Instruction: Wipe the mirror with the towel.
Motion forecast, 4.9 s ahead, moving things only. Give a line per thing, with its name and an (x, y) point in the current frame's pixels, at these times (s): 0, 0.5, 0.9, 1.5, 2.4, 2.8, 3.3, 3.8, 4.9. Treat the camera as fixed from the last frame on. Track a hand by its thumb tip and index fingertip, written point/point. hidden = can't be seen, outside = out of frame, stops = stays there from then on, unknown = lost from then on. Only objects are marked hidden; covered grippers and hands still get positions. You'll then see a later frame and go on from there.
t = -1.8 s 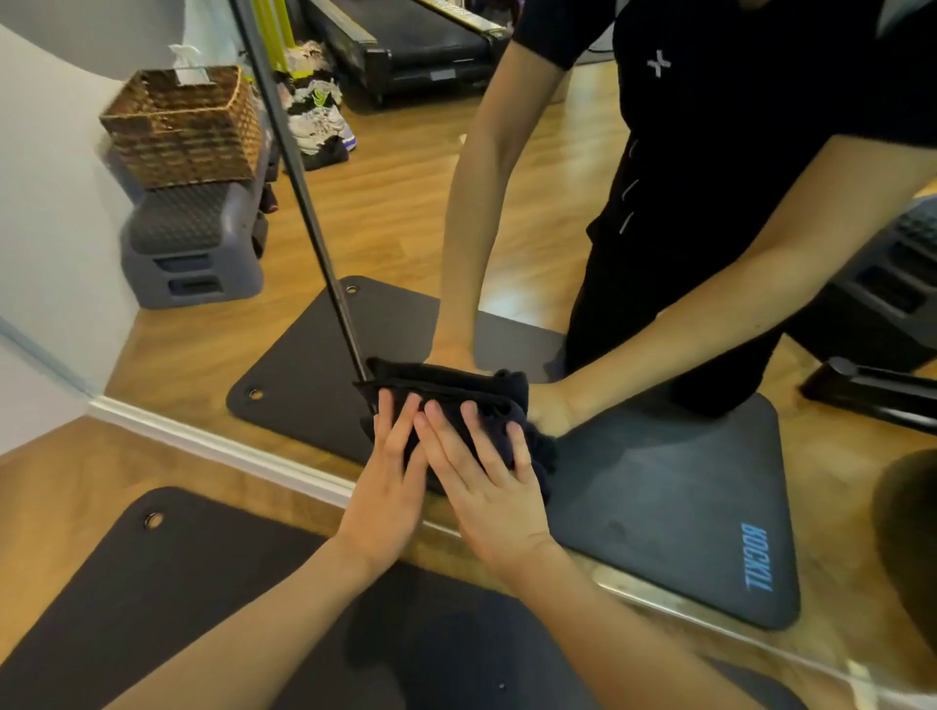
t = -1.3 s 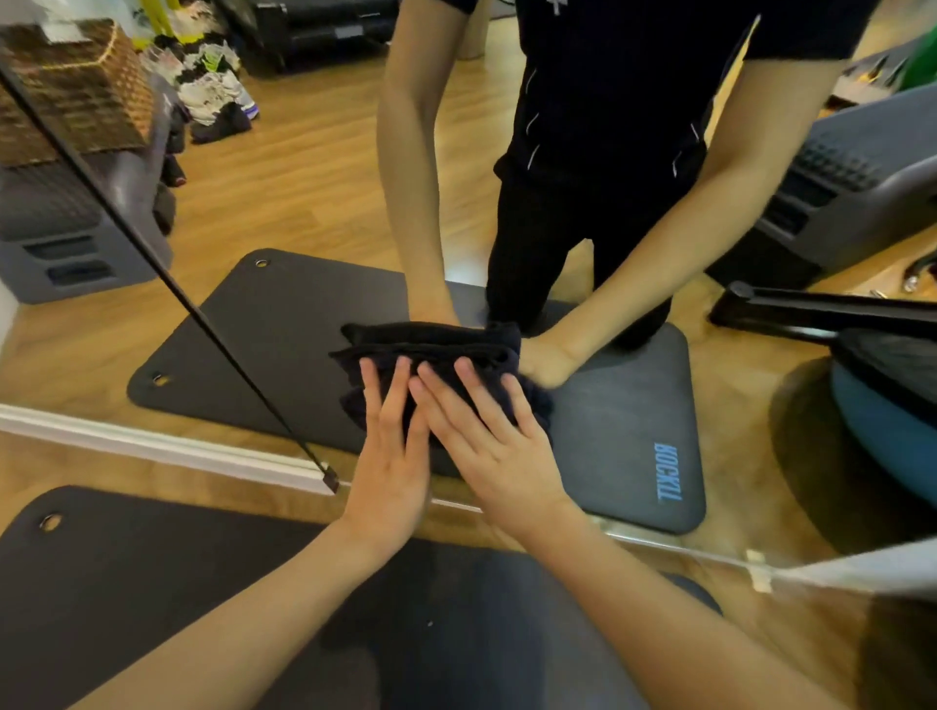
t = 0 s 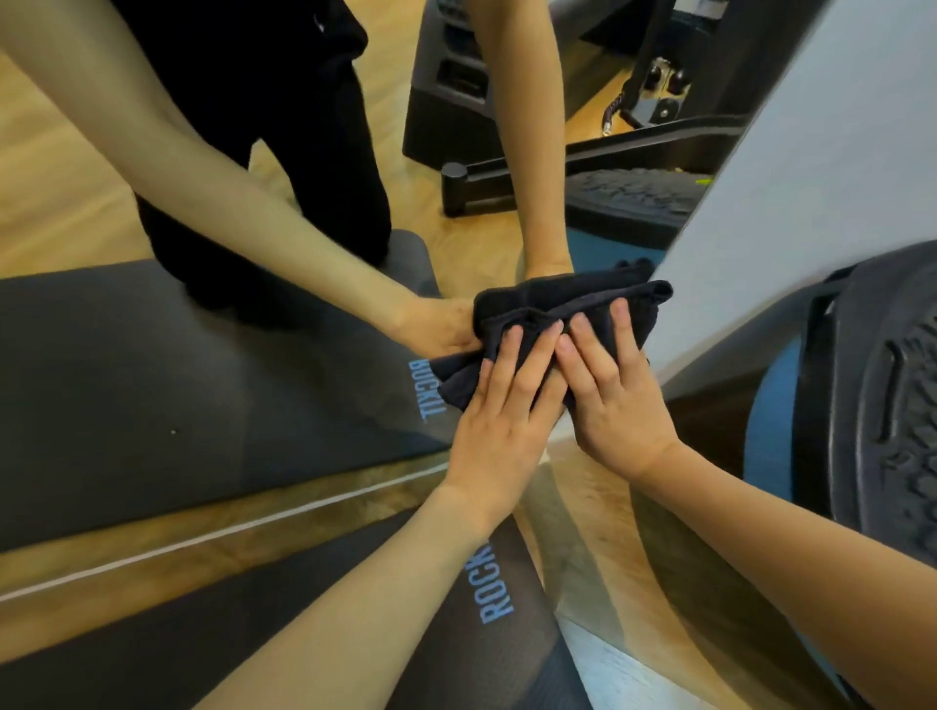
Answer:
black towel: (556, 348) (390, 384) (102, 475) outside (173, 505) (441, 425) (535, 401) (480, 436) (6, 581)
left hand: (524, 384)/(557, 333) (339, 435)/(363, 395) (11, 530)/(21, 491) outside (154, 545)/(162, 509) (411, 463)/(434, 424) (500, 440)/(527, 403) (441, 465)/(462, 434) outside
right hand: (567, 371)/(563, 326) (385, 426)/(354, 383) (121, 517)/(51, 476) outside (214, 521)/(144, 513) (485, 439)/(447, 417) (562, 430)/(543, 395) (477, 471)/(478, 433) (31, 633)/outside

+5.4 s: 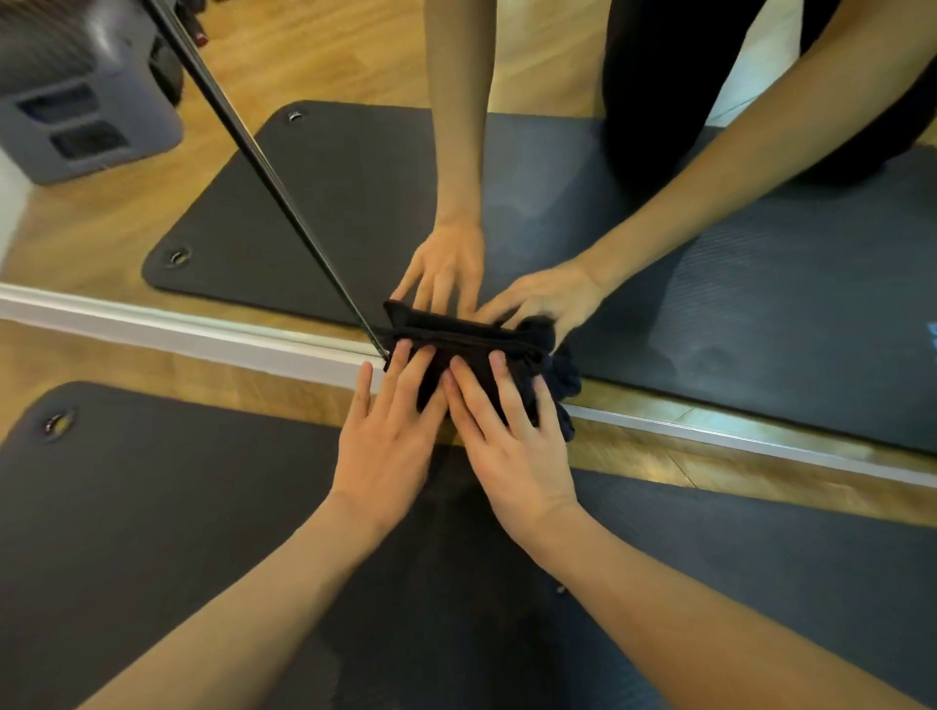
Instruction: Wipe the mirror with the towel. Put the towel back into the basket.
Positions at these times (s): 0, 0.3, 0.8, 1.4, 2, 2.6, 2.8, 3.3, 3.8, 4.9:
black towel: (477, 378) (478, 384) (492, 395) outside outside hidden hidden hidden hidden hidden
left hand: (414, 424)/(438, 362) (439, 424)/(444, 363) (476, 423)/(472, 384) outside outside unknown
right hand: (486, 431)/(461, 372) (516, 440)/(490, 398) (532, 451)/(510, 383) outside outside unknown

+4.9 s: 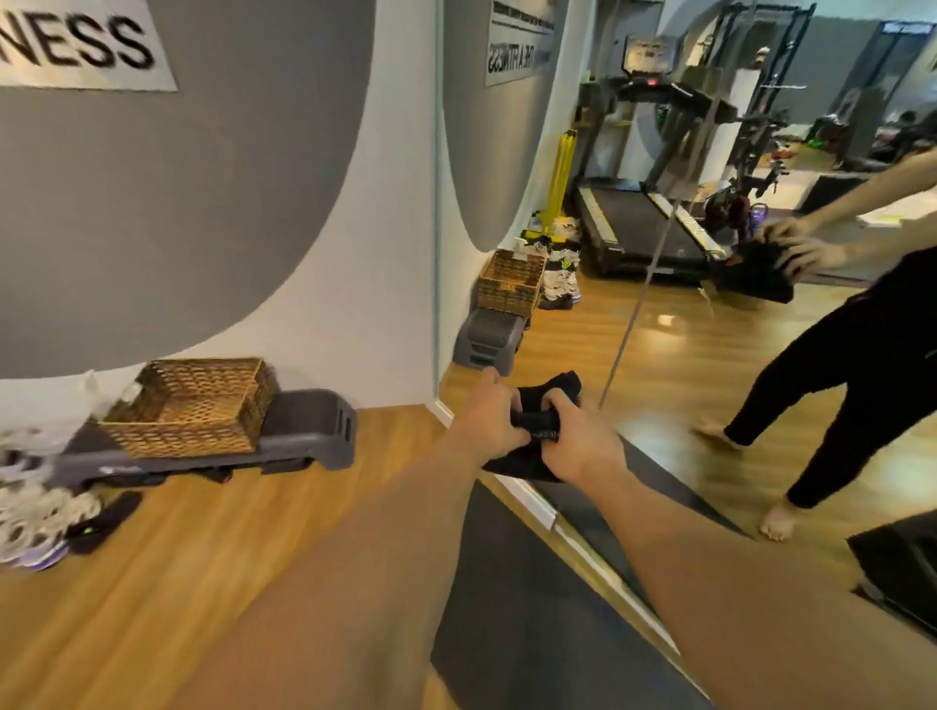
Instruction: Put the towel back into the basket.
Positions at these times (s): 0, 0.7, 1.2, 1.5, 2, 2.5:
black towel: (533, 427) (3, 411) (69, 349) (129, 345) (204, 393) (216, 401)
left hand: (514, 437)/(505, 422) outside (55, 347)/(50, 339) (118, 344)/(112, 337) (194, 394)/(200, 383) (203, 419)/(215, 398)
right hand: (536, 436)/(535, 414) (20, 415)/(14, 391) (80, 351)/(82, 329) (134, 349)/(139, 334) (211, 400)/(215, 384) (215, 414)/(220, 395)

